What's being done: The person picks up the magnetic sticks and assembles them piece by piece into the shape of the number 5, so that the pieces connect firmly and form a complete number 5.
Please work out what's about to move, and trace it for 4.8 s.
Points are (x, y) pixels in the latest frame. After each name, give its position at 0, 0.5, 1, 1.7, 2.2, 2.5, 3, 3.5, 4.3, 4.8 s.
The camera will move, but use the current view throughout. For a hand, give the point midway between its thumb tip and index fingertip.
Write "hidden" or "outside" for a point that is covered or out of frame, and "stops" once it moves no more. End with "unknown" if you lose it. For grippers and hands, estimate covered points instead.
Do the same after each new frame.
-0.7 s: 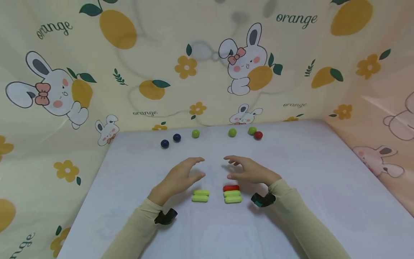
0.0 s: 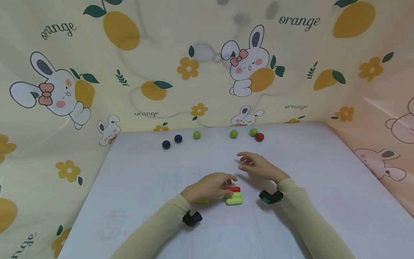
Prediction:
red magnetic stick: (234, 189) (233, 190) (218, 172) (210, 168) (209, 167) (208, 166) (208, 166) (207, 170) stops
green magnetic ball: (234, 134) (234, 134) (234, 134) (234, 134) (232, 137) (233, 142) (234, 150) (228, 161) (220, 170) (220, 169)
left hand: (238, 188) (239, 189) (224, 172) (216, 168) (215, 167) (214, 166) (212, 166) (212, 171) stops
right hand: (241, 162) (242, 161) (241, 157) (238, 136) (235, 138) (236, 142) (237, 151) (229, 161) (221, 170) (221, 171)

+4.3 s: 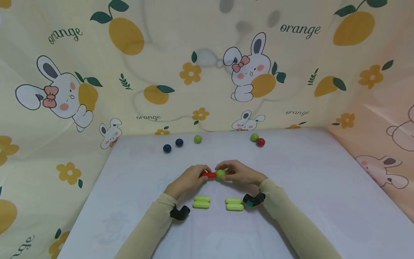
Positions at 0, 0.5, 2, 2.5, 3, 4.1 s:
dark blue magnetic ball: (167, 148) (167, 148) (167, 148) (168, 149) (169, 150) (178, 153)
left hand: (214, 176) (214, 175) (193, 155) (177, 144) (176, 150) (187, 153)

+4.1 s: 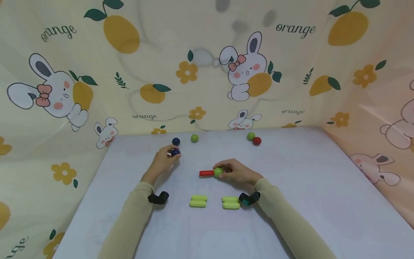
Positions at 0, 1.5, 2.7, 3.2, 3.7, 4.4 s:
dark blue magnetic ball: (175, 153) (190, 171) (196, 169) stops
left hand: (184, 152) (199, 173) (202, 169) (200, 166) (191, 159) (202, 181)

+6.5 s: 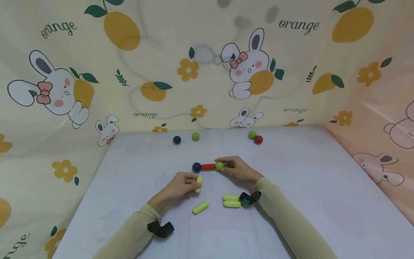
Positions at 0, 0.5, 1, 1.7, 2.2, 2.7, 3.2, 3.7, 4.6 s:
right hand: (222, 165) (221, 165) (221, 165) (221, 165) (221, 165) (221, 165) (223, 162) (232, 153) (260, 140)

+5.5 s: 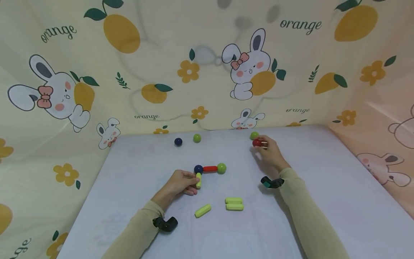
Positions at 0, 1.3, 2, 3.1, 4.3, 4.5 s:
red magnetic ball: (257, 143) (213, 176) (203, 191) (198, 192) (200, 185) (200, 185)
right hand: (259, 143) (216, 177) (206, 192) (205, 194) (208, 186) (208, 185)

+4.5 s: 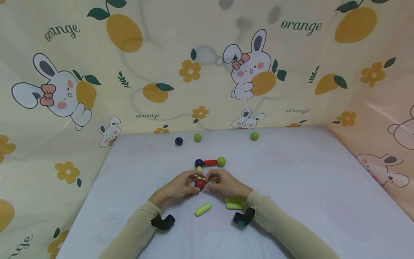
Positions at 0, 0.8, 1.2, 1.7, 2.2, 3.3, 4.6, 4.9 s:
lime green magnetic stick: (234, 200) (234, 200) (234, 200) (234, 199) (233, 193) (219, 177) (211, 183) (210, 184)
right hand: (209, 184) (221, 184) (233, 193) (236, 198) (238, 193) (223, 178) (215, 183) (215, 183)

